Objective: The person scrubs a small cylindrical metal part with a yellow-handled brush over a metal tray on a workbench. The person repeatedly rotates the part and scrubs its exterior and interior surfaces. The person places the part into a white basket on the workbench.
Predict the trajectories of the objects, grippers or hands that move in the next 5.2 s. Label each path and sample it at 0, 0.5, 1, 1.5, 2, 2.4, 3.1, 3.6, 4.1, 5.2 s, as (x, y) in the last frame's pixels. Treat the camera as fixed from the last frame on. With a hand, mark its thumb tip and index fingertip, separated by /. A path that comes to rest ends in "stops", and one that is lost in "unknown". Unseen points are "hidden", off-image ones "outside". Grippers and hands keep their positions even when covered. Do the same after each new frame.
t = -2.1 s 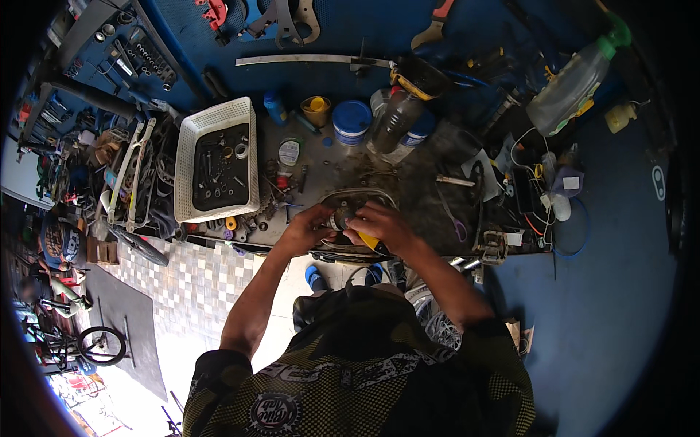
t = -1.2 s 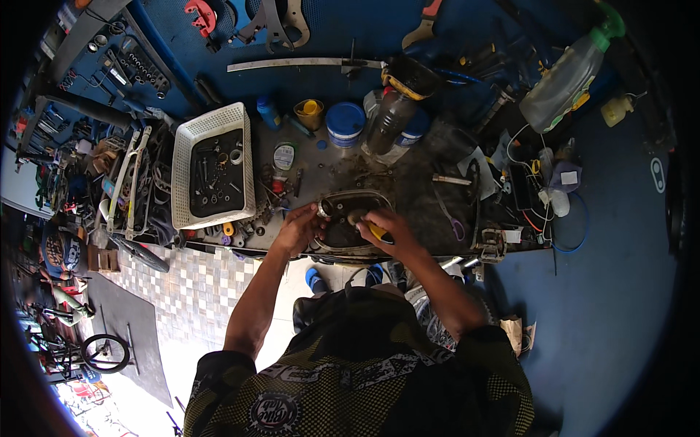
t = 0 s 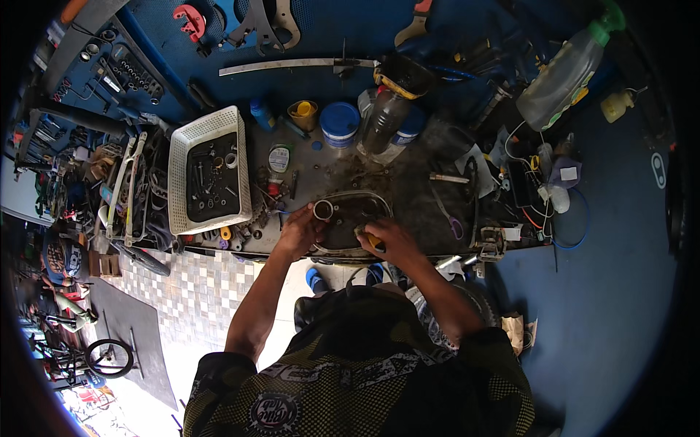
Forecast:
yellow-handled brush: (372, 237) (364, 218) (364, 217) (369, 220) (361, 208) (358, 221) (358, 230) (366, 237) (354, 230) (359, 232)
left hand: (311, 204)/(324, 205) (318, 207)/(329, 213) (318, 201)/(326, 210) (308, 195)/(323, 194) (314, 199)/(325, 201) (316, 200)/(324, 212) (325, 205)/(332, 217) (315, 205)/(322, 213) (318, 209)/(332, 213) (317, 194)/(318, 202)
right hand: (361, 231)/(370, 229) (346, 210)/(354, 217) (349, 205)/(356, 218) (357, 214)/(356, 213) (350, 198)/(351, 210) (342, 211)/(356, 219) (345, 221)/(353, 222) (356, 240)/(362, 234) (339, 224)/(344, 221) (345, 225)/(351, 225)

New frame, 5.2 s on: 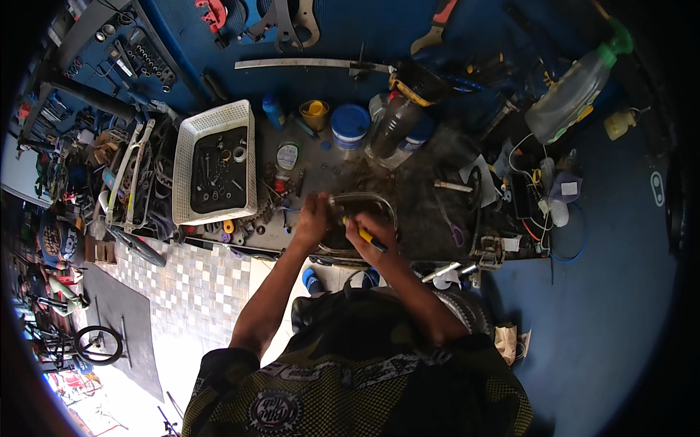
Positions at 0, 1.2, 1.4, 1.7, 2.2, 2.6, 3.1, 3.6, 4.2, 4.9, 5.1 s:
yellow-handled brush: (363, 233) (409, 234) (404, 232) (408, 231) (405, 235) (399, 240) (393, 241) (391, 241) (387, 241) stops
small cylindrical metal part: (332, 204) (348, 220) (351, 221) (348, 219) (345, 219) (348, 221) stops
left hand: (323, 193)/(323, 202) (349, 231)/(348, 218) (348, 232)/(347, 218) (350, 231)/(347, 219) (346, 232)/(343, 219) (341, 232)/(344, 220) (350, 228)/(345, 215) (346, 229)/(350, 216) stops
right hand: (349, 226)/(355, 226) (399, 225)/(401, 229) (395, 224)/(398, 229) (398, 223)/(400, 229) (395, 229)/(399, 233) (390, 237)/(393, 237) (384, 240)/(388, 238) (383, 240)/(386, 238) (378, 238)/(381, 237) stops

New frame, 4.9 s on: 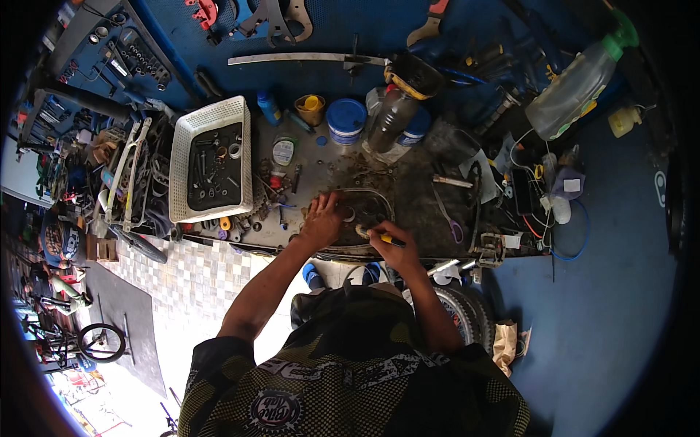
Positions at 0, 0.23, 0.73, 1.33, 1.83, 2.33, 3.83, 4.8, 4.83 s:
yellow-handled brush: (381, 236) (382, 234) (383, 228) (391, 234) (380, 224) (368, 217) (371, 216) (372, 227) (376, 225)
small cylindrical metal part: (348, 214) (349, 214) (347, 217) (342, 213) (334, 208) (332, 201) (334, 204) (334, 214) (333, 215)
left hand: (344, 225)/(345, 213) (345, 227)/(348, 214) (345, 227)/(347, 215) (346, 225)/(344, 214) (323, 201)/(331, 203) (325, 196)/(330, 203) (323, 198)/(330, 203) (320, 205)/(332, 213) (320, 206)/(332, 213)
right hand: (370, 234)/(374, 233) (372, 233)/(376, 231) (373, 226)/(377, 224) (379, 233)/(384, 230) (368, 221)/(375, 222) (354, 210)/(361, 214) (351, 212)/(354, 217) (356, 226)/(361, 219) (358, 225)/(363, 218)

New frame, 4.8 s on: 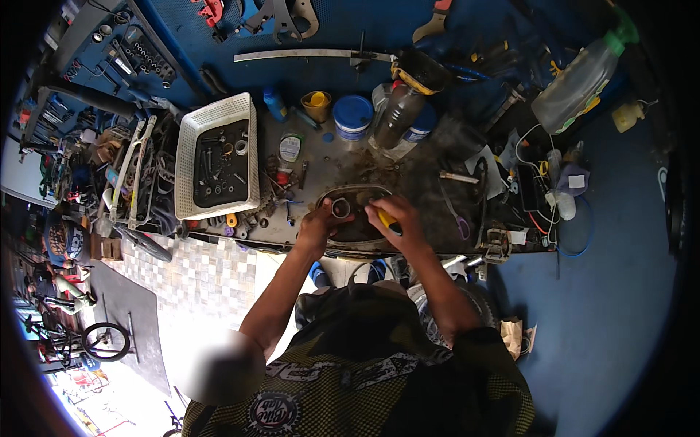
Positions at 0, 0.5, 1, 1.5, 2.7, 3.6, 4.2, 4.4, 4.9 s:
yellow-handled brush: (383, 216) (375, 231) (365, 209) (370, 206) (366, 201) (376, 204) (369, 220) (374, 215) (378, 222)
small cylindrical metal part: (340, 208) (331, 197) (334, 200) (335, 199) (334, 192) (338, 191) (335, 199) (336, 197) (337, 191)
left hand: (327, 198)/(339, 205) (322, 197)/(325, 199) (323, 190)/(332, 195) (326, 187)/(331, 199) (322, 184)/(330, 193) (323, 180)/(329, 193) (324, 185)/(332, 199) (325, 186)/(334, 195) (332, 196)/(335, 191)
right hand: (365, 217)/(370, 210) (365, 231)/(372, 228) (348, 208)/(352, 201) (353, 199)/(360, 203) (353, 197)/(358, 197) (363, 198)/(364, 210) (351, 214)/(356, 209) (361, 208)/(365, 205) (369, 220)/(375, 220)

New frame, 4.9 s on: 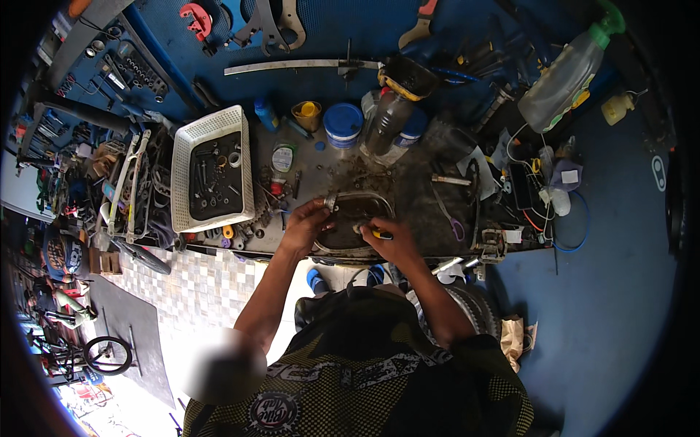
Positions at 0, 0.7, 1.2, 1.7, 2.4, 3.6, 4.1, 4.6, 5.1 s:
yellow-handled brush: (373, 232) (365, 216) (364, 215) (390, 216) (401, 224) (373, 223) stops
small cylindrical metal part: (330, 203) (327, 214) (327, 210) (326, 207) (343, 222) (338, 220) (331, 192) (339, 212) (300, 238)
air blow gun with hose: hidden hidden hidden hidden hidden hidden (432, 261) (433, 295) (357, 287)
left hand: (326, 208)/(329, 203) (317, 202)/(328, 207) (318, 198)/(328, 202) (317, 200)/(324, 205) (353, 235)/(350, 221) (341, 236)/(340, 224) (333, 209)/(332, 193) (343, 215)/(335, 205) (303, 244)/(291, 237)
right hand: (363, 230)/(369, 230) (347, 211)/(350, 209) (347, 208)/(355, 212) (380, 205)/(380, 217) (389, 216)/(392, 225) (395, 229)/(397, 223) (430, 261)/(432, 255) (426, 299)/(428, 294) (353, 288)/(352, 276)

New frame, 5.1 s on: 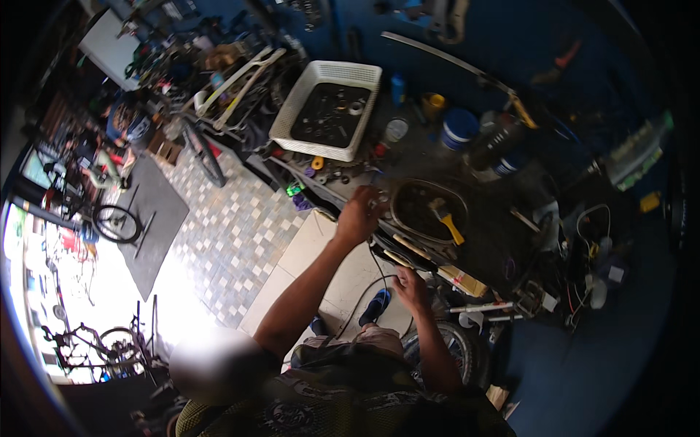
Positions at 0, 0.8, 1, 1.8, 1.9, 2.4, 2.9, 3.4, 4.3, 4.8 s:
small cylindrical metal part: (380, 201) (209, 309) (212, 315) (219, 313) (218, 313) (218, 308) (219, 310) (217, 309) (198, 289) (303, 264)
air blow gun with hose: (396, 277) (308, 200) (247, 251) (216, 323) (214, 316) (214, 313) (211, 313) (213, 315) (385, 292) (492, 307)
left hand: (380, 207)/(373, 196) (202, 306)/(213, 307) (204, 310)/(214, 312) (215, 313)/(217, 312) (215, 313)/(216, 309) (215, 310)/(215, 302) (215, 312)/(217, 305) (211, 310)/(214, 304) (198, 302)/(194, 278) (281, 279)/(297, 234)
right hand: (392, 276)/(398, 266) (293, 213)/(307, 207) (237, 260)/(252, 248) (215, 323)/(224, 320) (214, 323)/(223, 320) (214, 317)/(221, 312) (212, 317)/(220, 314) (210, 318)/(219, 313) (379, 303)/(389, 294) (477, 318)/(493, 306)

